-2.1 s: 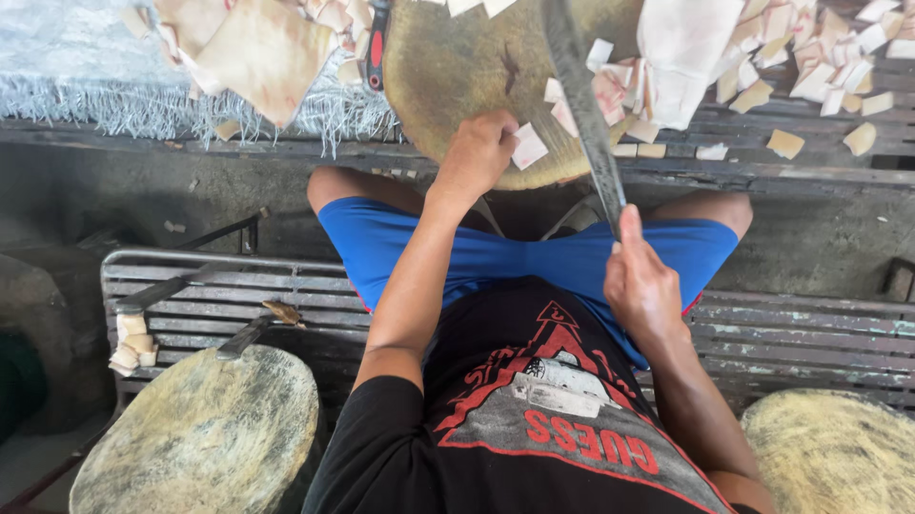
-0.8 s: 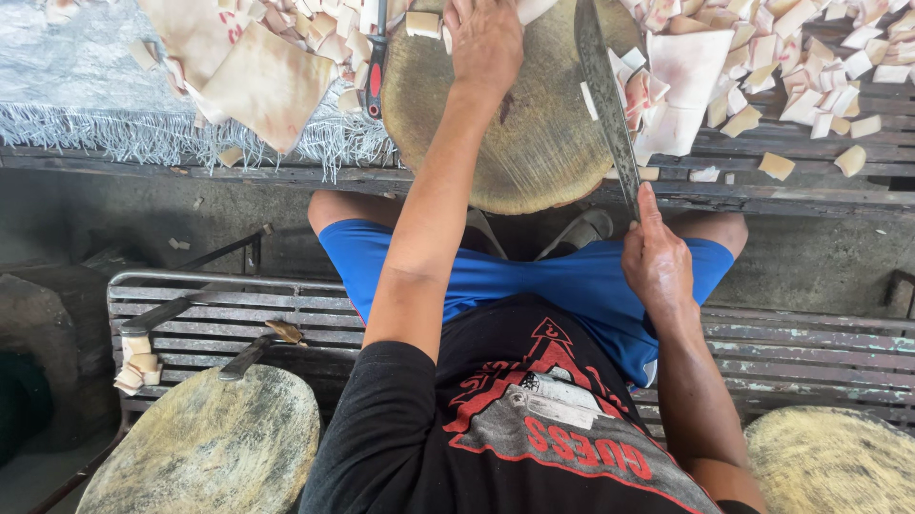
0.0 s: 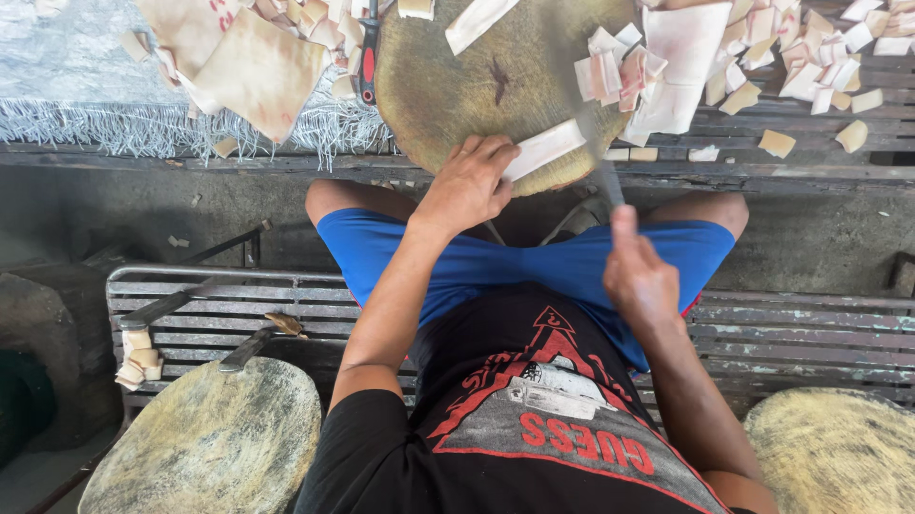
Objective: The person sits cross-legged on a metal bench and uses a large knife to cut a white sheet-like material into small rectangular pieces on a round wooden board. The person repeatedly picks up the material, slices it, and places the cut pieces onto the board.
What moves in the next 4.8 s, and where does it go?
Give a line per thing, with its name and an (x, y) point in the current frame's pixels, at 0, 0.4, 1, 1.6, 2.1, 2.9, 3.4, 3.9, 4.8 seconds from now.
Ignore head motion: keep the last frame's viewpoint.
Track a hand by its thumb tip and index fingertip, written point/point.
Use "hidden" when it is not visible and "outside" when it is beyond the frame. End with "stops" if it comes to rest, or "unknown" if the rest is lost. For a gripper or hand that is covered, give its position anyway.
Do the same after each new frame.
large knife: (589, 128) (609, 118) (550, 141) (587, 123) (615, 105) (694, 112) (614, 121) (574, 148) (554, 139)
pinkish white strip: (480, 21) (480, 21) (480, 21) (480, 21) outside (556, 156) (553, 156) (542, 156) (531, 153)
left hand: (507, 187)/(516, 151) (510, 181)/(514, 157) (520, 181)/(517, 161) (453, 74)/(444, 44) (516, 36)/outside (515, 187)/(528, 148) (525, 180)/(530, 142) (509, 190)/(511, 153) (516, 179)/(507, 156)
right hand: (621, 250)/(629, 207) (622, 246)/(640, 214) (603, 256)/(600, 214) (615, 253)/(633, 212) (643, 229)/(658, 188) (656, 248)/(697, 219) (626, 248)/(642, 215) (609, 261)/(610, 216) (597, 257)/(602, 217)

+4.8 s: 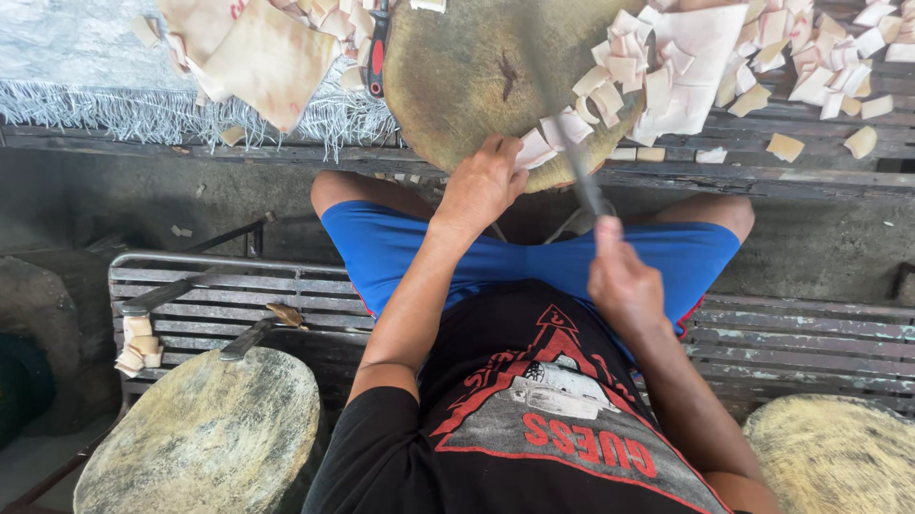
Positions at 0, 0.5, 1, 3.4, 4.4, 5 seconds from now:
large knife: (563, 131) (527, 152) (539, 176) (735, 85) (602, 128) (607, 132)
large white sheet: (696, 64) (696, 64) (696, 64) (696, 10) (524, 121) (513, 127)
pinkish white strip: (540, 144) (522, 158) (551, 133) hidden hidden hidden
left hand: (524, 172)/(515, 148) (516, 183)/(497, 148) (457, 126)/(443, 115) outside (477, 129)/(434, 92) (476, 143)/(429, 89)
right hand: (603, 252)/(610, 212) (591, 266)/(589, 224) (623, 264)/(613, 224) (697, 197)/(740, 150) (640, 246)/(647, 200) (650, 256)/(661, 214)

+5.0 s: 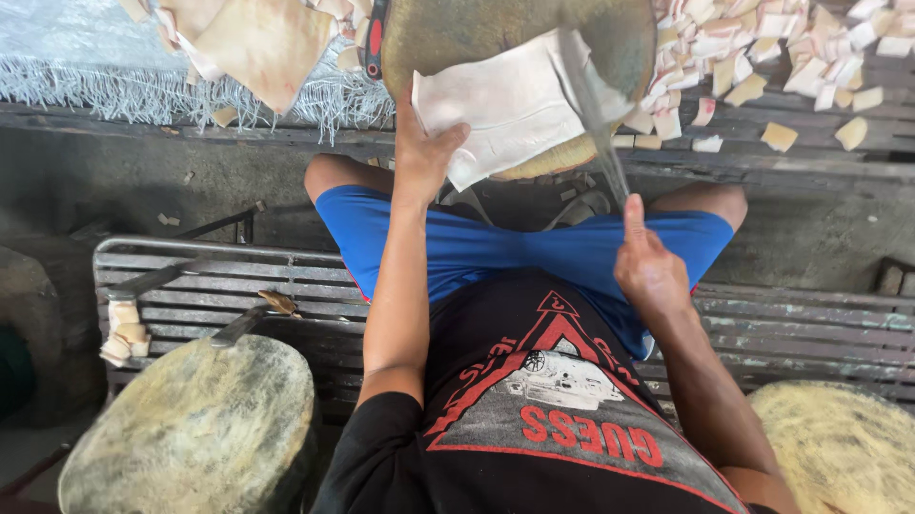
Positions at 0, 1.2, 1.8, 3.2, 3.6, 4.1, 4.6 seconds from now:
large knife: (595, 121) (578, 97) (553, 124) (563, 107) (573, 118) (638, 72) (579, 104)
large white sheet: (503, 109) (478, 144) (497, 135) (511, 133) (499, 138) (552, 68) (489, 122)
ragged white strip: hidden (577, 95) (603, 55) stops
left hand: (465, 131)/(418, 77) (450, 161)/(401, 114) (478, 161)/(421, 121) (478, 153)/(435, 100) (476, 155)/(433, 104) (566, 102)/(527, 33) (476, 138)/(444, 94)
right hand: (637, 245)/(647, 202) (621, 214)/(631, 163) (600, 243)/(603, 198) (610, 219)/(614, 173) (610, 226)/(626, 179) (647, 187)/(670, 137) (616, 220)/(628, 174)

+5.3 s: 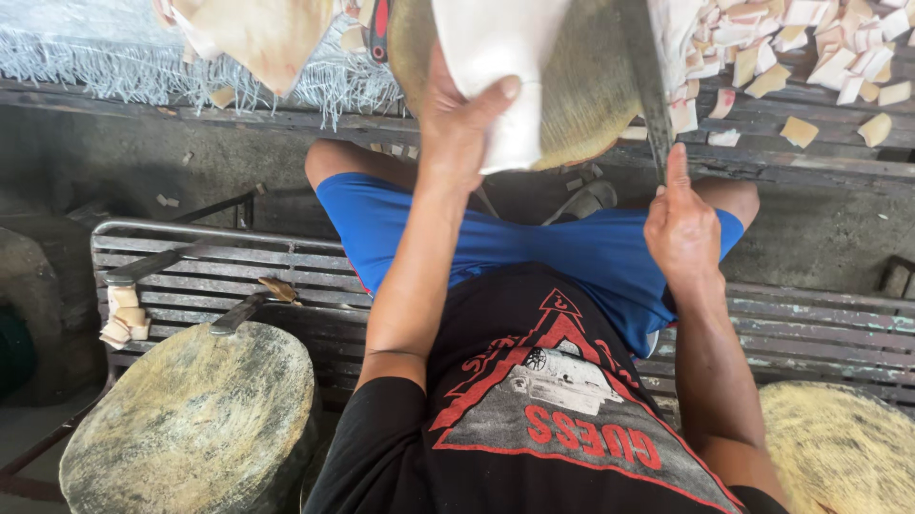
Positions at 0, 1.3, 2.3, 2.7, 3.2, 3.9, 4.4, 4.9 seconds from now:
large knife: (648, 79) (604, 106) (627, 95) (593, 88) (573, 89) (769, 106) (612, 88) (542, 108)
large white sheet: (500, 60) (526, 108) (543, 119) (543, 108) (540, 109) (528, 117) (511, 131) (511, 129)
left hand: (512, 89)/(474, 32) (508, 131)/(482, 73) (519, 129)/(530, 60) (513, 79)/(509, 51) (494, 112)/(474, 85) (491, 111)/(476, 93) (469, 129)/(461, 90) (484, 159)/(489, 123)
right hand: (662, 196)/(684, 147) (637, 240)/(648, 194) (645, 218)/(666, 170) (626, 209)/(645, 161) (619, 222)/(630, 175) (636, 224)/(651, 197) (629, 220)/(657, 174) (598, 233)/(605, 183)

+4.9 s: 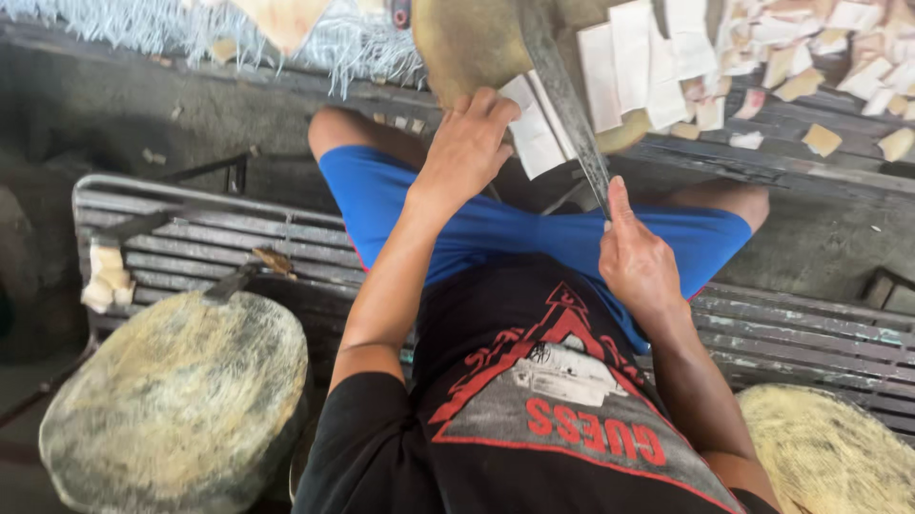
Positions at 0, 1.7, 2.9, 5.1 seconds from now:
large knife: (566, 107) (678, 74) (761, 106) (778, 101)
rectangular white strip: hidden (596, 72) (617, 105) hidden
left hand: (503, 154)/(513, 118) (530, 11)/outside (586, 134)/(594, 99) unknown
right hand: (612, 237)/(624, 188) (650, 188)/(690, 133) (706, 230)/(757, 196) (735, 209)/(780, 163)

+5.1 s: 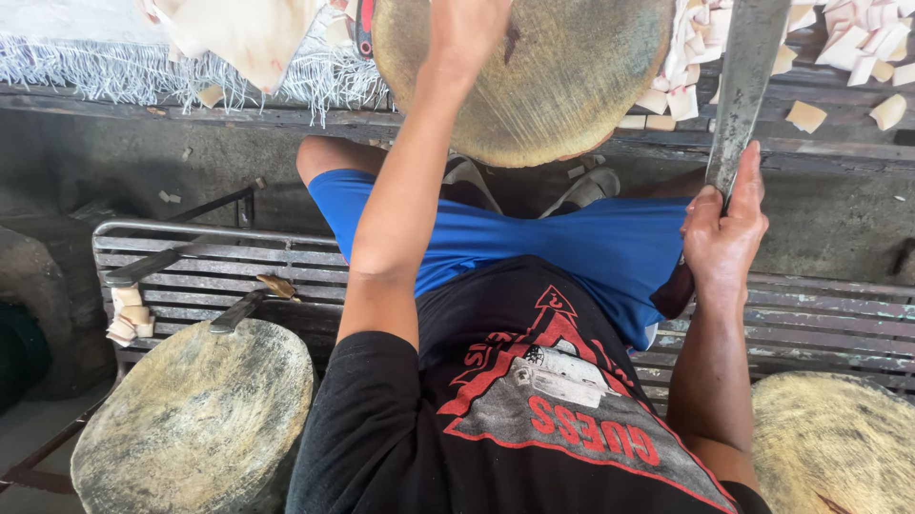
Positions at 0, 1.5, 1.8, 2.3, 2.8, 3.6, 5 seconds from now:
large knife: (745, 83) (661, 89) (591, 89) (592, 107) (642, 99) (705, 103) (668, 100)
narrow cream strip: hidden (487, 13) (487, 13) (489, 9) (506, 3) (618, 85) (584, 106)
right hand: (713, 196)/(754, 146) (665, 218)/(692, 173) (631, 228)/(638, 181) (629, 232)/(637, 186) (657, 223)/(676, 179) (690, 214)/(727, 167) (658, 230)/(688, 194)

